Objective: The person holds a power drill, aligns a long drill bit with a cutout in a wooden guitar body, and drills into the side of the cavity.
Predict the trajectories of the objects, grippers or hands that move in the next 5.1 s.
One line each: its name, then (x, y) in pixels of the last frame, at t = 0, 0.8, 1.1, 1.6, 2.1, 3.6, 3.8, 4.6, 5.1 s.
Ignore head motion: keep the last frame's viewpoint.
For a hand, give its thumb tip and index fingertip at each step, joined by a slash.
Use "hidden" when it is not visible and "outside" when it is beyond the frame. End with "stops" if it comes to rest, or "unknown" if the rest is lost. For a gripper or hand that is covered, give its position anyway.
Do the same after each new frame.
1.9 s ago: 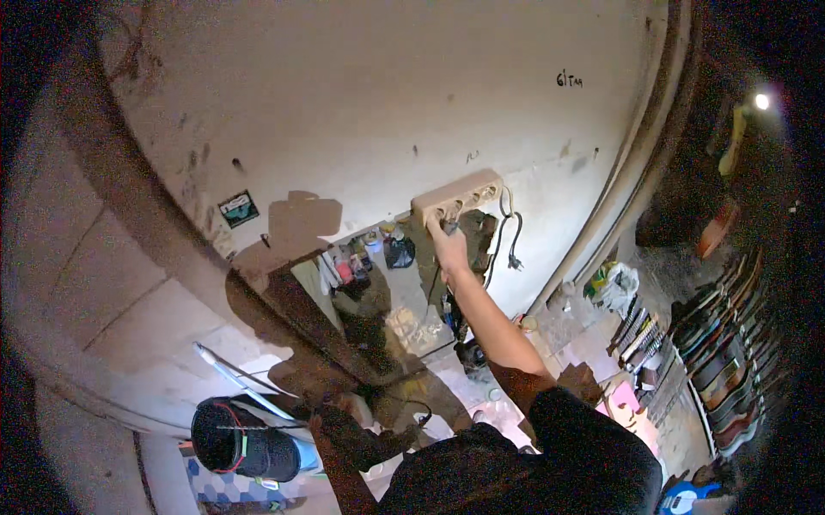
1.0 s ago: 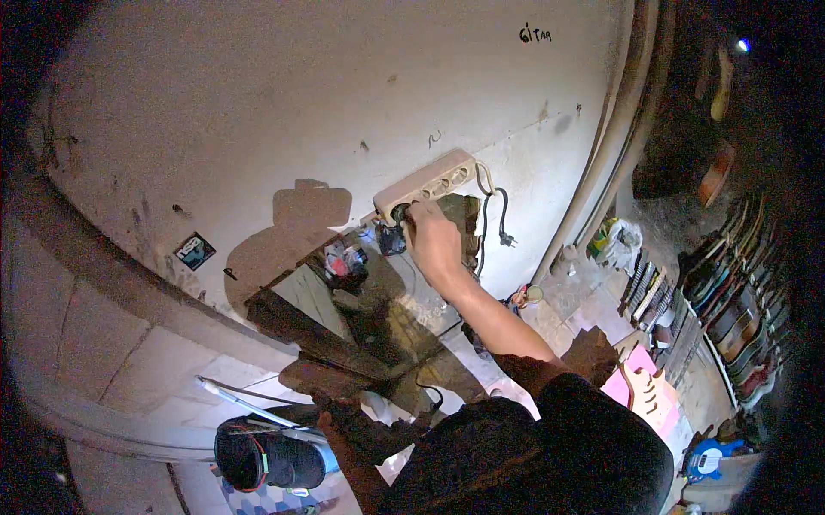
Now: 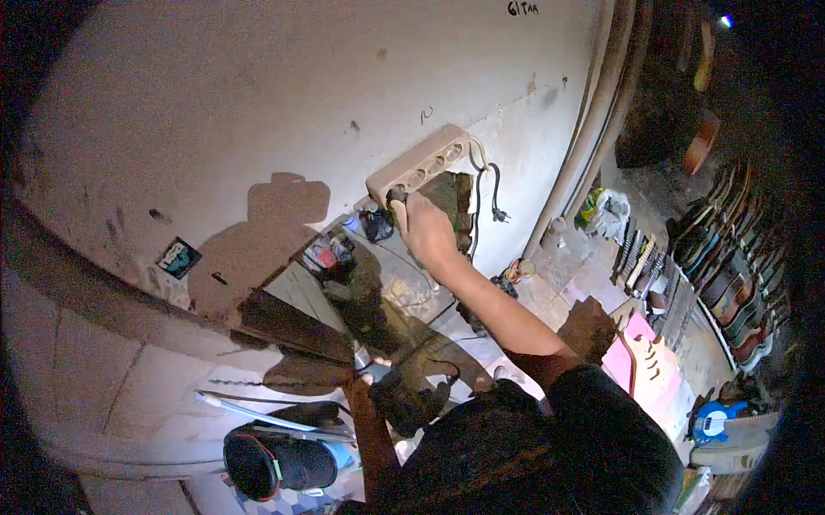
grey-blue power drill: (405, 402) (503, 366) (588, 346) (630, 346) (654, 368) (650, 361) (651, 361) (649, 354) (649, 368)
long steel drill bit: hidden hidden (434, 274) (579, 236) (579, 289) (649, 255) (539, 231) (549, 215) (543, 200)
left hand: (365, 371)/(362, 350) (447, 312)/(458, 326) (473, 284)/(493, 290) (609, 284)/(615, 275) (640, 331)/(651, 318) (699, 319)/(695, 289) (687, 309)/(685, 292) (662, 282)/(662, 275) (673, 315)/(659, 330)
right hand: (397, 206)/(411, 211) (502, 399)/(504, 376) (582, 414)/(572, 381) (623, 411)/(611, 384) (648, 421)/(632, 387) (649, 412)/(630, 387) (650, 416)/(629, 388) (656, 405)/(631, 371) (641, 404)/(619, 374)

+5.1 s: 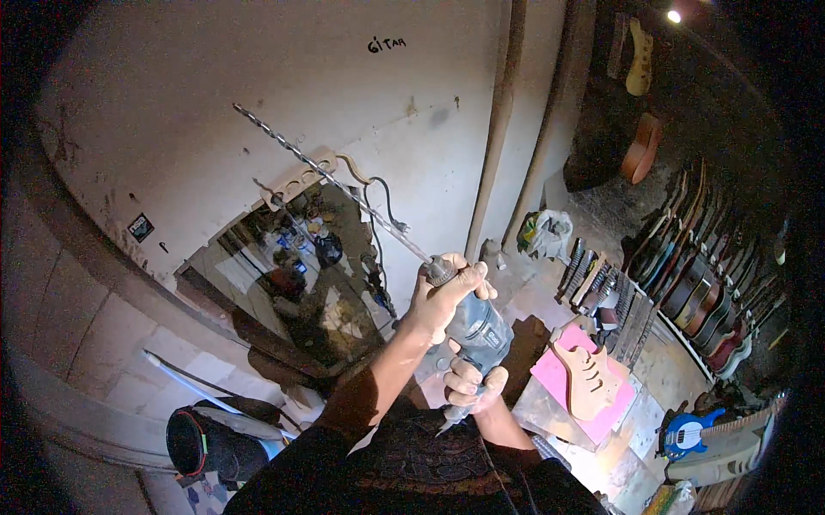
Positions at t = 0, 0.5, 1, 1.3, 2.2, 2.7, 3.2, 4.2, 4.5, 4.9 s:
grey-blue power drill: (478, 332) (475, 338) (472, 340) (472, 341) (470, 352) (482, 361) (535, 351) (583, 363) (587, 377) (577, 414)
long steel drill bit: (333, 180) (327, 182) (325, 186) (335, 163) (359, 206) (432, 205) (531, 218) (604, 301) (614, 324) (614, 369)
left hand: (478, 265)/(471, 285) (482, 275)/(470, 292) (478, 273)/(473, 297) (480, 279)/(475, 300) (440, 269)/(438, 292) (490, 277)/(478, 300) (553, 286)/(541, 301) (605, 327)/(598, 336) (586, 329)/(581, 350) (549, 355)/(552, 345)
right hand: (495, 383)/(451, 342) (492, 386)/(451, 347) (486, 386)/(452, 354) (484, 387)/(448, 355) (469, 396)/(451, 386) (467, 395)/(452, 380) (513, 390)/(508, 375) (561, 383)/(567, 377) (573, 383)/(578, 379) (563, 403)/(565, 405)

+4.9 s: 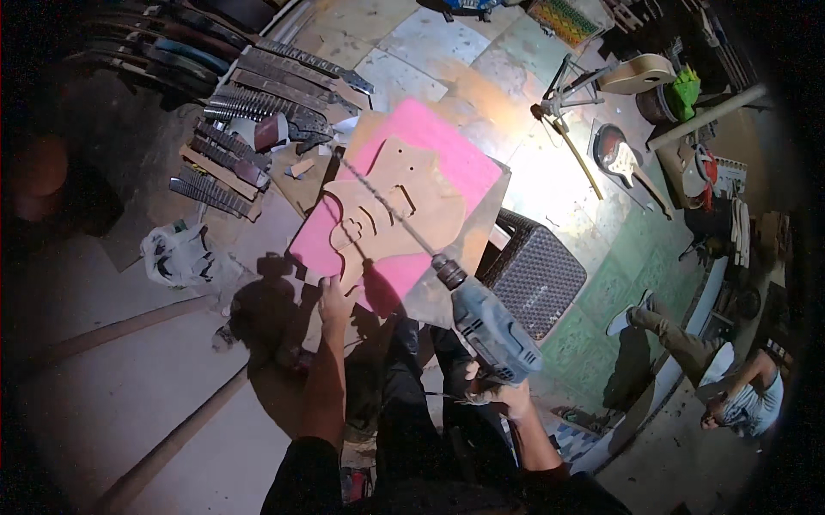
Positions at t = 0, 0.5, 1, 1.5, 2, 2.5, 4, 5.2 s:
grey-blue power drill: (494, 331) (529, 344) (531, 364) (534, 373) (563, 396) (573, 403) (592, 484) (590, 481)
long steel drill bit: (385, 203) (429, 225) (440, 268) (440, 276) (463, 287) (464, 288) (435, 361) (435, 341)
unfinished wooden guitar body: (397, 206) (390, 213) (401, 225) (405, 222) (424, 224) (410, 222) (424, 253) (419, 253)
left hand: (353, 285)/(336, 277) (429, 307)/(418, 304) (394, 275)/(357, 241) (396, 264)/(359, 243) (404, 262)/(381, 259) (387, 263)/(377, 269) (398, 287)/(421, 300) (393, 285)/(416, 298)
right hand: (483, 398)/(477, 360) (522, 400)/(519, 370) (530, 414)/(525, 391) (530, 421)/(526, 396) (549, 451)/(551, 420) (559, 468)/(559, 440) outside outside/(608, 492)

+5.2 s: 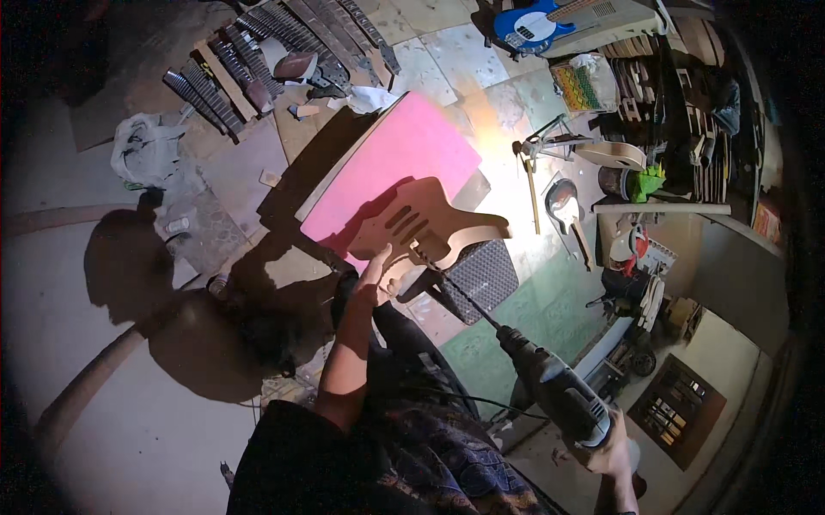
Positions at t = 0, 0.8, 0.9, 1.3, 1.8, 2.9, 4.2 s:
right hand: (563, 449)/(571, 403) (553, 457)/(558, 413) (552, 462)/(563, 412) (559, 456)/(566, 417) (555, 458)/(564, 418) (575, 438)/(568, 407) (550, 459)/(584, 417)

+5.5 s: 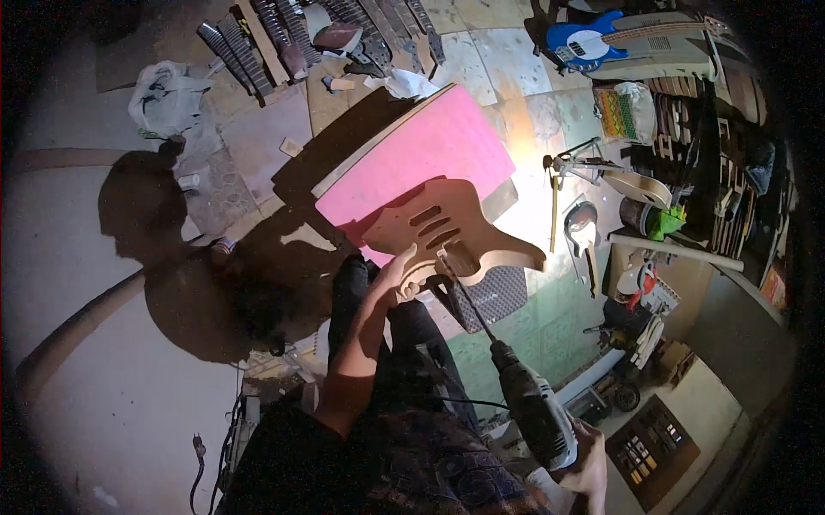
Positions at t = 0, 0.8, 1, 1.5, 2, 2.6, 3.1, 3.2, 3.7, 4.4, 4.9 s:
grey-blue power drill: (535, 409) (540, 421) (540, 423) (539, 426) (532, 424) (526, 411) (525, 410) (530, 414) (540, 427) (529, 403) (522, 395)
long steel drill bit: (465, 296) (465, 296) (466, 299) (465, 298) (463, 298) (463, 296) (463, 300) (467, 304) (477, 316) (468, 300) (465, 297)
left hand: (415, 244)/(428, 267) (418, 276)/(403, 235) (414, 279)/(400, 239) (410, 276)/(402, 240) (418, 280)/(402, 236) stops
right hand: (542, 471)/(559, 414) (537, 476)/(569, 429) (531, 481)/(557, 438) (537, 479)/(560, 439) (536, 477)/(551, 434) (532, 451)/(541, 429) (532, 463)/(547, 420) (546, 458)/(559, 427) (575, 448)/(549, 445) (546, 445)/(548, 415) (528, 442)/(539, 403)

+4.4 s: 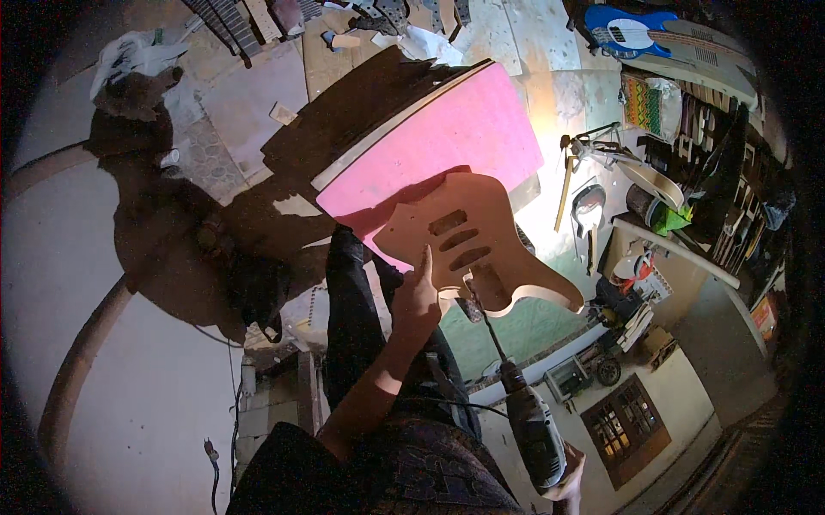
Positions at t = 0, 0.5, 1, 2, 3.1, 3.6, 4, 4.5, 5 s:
grey-blue power drill: (534, 430) (529, 424) (528, 415) (524, 420) (585, 430) (550, 382) (520, 357) (496, 337) (486, 348)
long steel drill bit: (486, 319) (484, 317) (482, 313) (482, 315) (581, 296) (511, 265) (459, 241) (439, 234) (422, 244)
unfinished wooden guitar body: (460, 236) (460, 236) (461, 238) (462, 234) (453, 238) (408, 206) (400, 190) (407, 195) (405, 197)
left hand: (440, 297)/(423, 249) (442, 298)/(423, 248) (443, 298)/(423, 250) (436, 287)/(419, 245) (418, 290)/(395, 242) (340, 214)/(362, 185) (331, 192)/(351, 166) (396, 162)/(396, 119) (389, 150)/(380, 138)
right hand: (545, 475)/(548, 439) (530, 470)/(543, 430) (533, 463)/(545, 421) (524, 477)/(547, 438) (558, 467)/(562, 442) (537, 422)/(534, 395) (511, 396)/(508, 368) (488, 374)/(489, 345) (478, 381)/(475, 360)

